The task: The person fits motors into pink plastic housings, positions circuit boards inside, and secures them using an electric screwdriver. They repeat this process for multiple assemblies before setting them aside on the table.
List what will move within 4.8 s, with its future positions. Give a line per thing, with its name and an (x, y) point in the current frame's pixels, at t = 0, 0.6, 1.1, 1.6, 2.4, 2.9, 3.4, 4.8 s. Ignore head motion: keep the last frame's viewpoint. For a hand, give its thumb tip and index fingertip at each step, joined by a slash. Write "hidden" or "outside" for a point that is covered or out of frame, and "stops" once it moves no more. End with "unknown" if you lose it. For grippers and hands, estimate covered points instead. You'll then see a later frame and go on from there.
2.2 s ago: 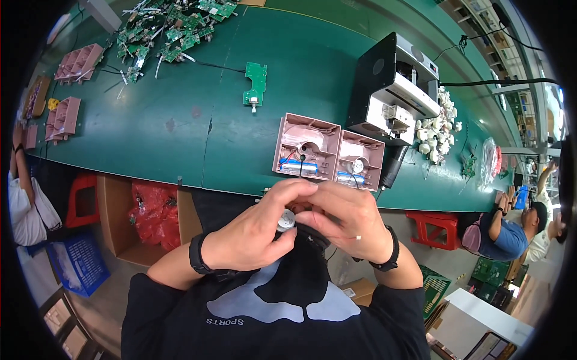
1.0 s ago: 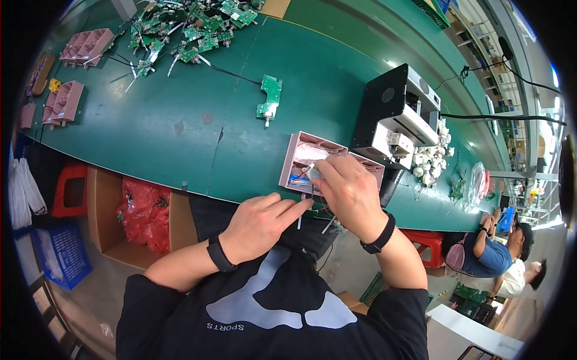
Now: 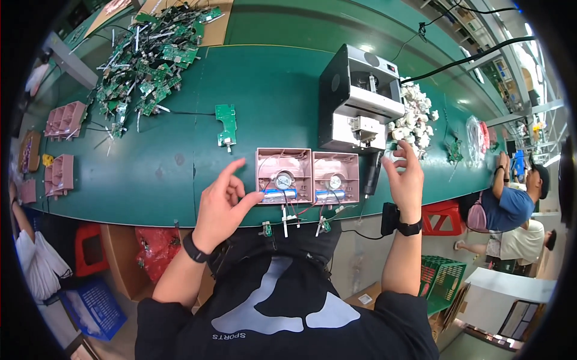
black electric screwdriver: (371, 173) (418, 157) (428, 171) (452, 159) (422, 177) (405, 173) (433, 166) (381, 178)
left hand: (256, 196)/(243, 162) (278, 184)/(257, 147) (284, 180)/(261, 151) (281, 182)/(260, 152) (281, 182)/(259, 152) (281, 184)/(259, 152) (281, 182)/(260, 151) (288, 183)/(263, 157)
right hand: (385, 157)/(398, 140) (406, 157)/(414, 138) (426, 157)/(437, 142) (486, 145)/(475, 132) (433, 162)/(428, 148) (403, 159)/(404, 151) (441, 140)/(438, 132) (375, 163)/(379, 151)

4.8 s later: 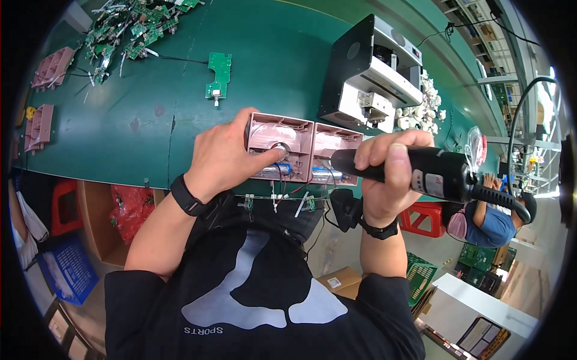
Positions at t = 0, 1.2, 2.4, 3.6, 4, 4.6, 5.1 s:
pair of pink plastic housings: (308, 150) (308, 150) (308, 150) (308, 150) (308, 150) (302, 148) (290, 111)
black electric screwdriver: (403, 168) (370, 164) (458, 131) (262, 152) (417, 182) (438, 154) (393, 109)
left hand: (278, 152)/(254, 118) (278, 154)/(255, 119) (259, 192)/(259, 107) (265, 183)/(262, 107) (265, 181)/(262, 103) (304, 164)/(287, 165) (276, 119)/(258, 125)
right hand: (392, 148)/(397, 136) (356, 147)/(365, 124) (479, 108)/(470, 97) (286, 152)/(312, 117) (453, 162)/(440, 124) (438, 130)/(441, 129) (381, 114)/(401, 93)

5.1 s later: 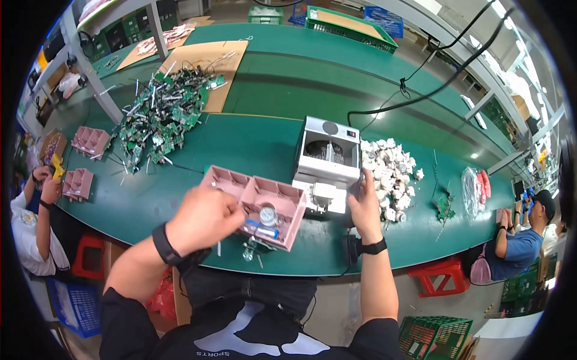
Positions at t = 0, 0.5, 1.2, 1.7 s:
pair of pink plastic housings: (252, 206) (257, 133) (259, 81) (262, 88)
black electric screwdriver: (357, 186) (350, 208) stops
left hand: (241, 212)/(231, 216) (244, 120)/(236, 120) (251, 86)/(249, 88) (265, 82)/(258, 82)
right hand: (350, 194)/(366, 169) (356, 246)/(365, 237) (331, 258)/(333, 258) (330, 256)/(331, 257)

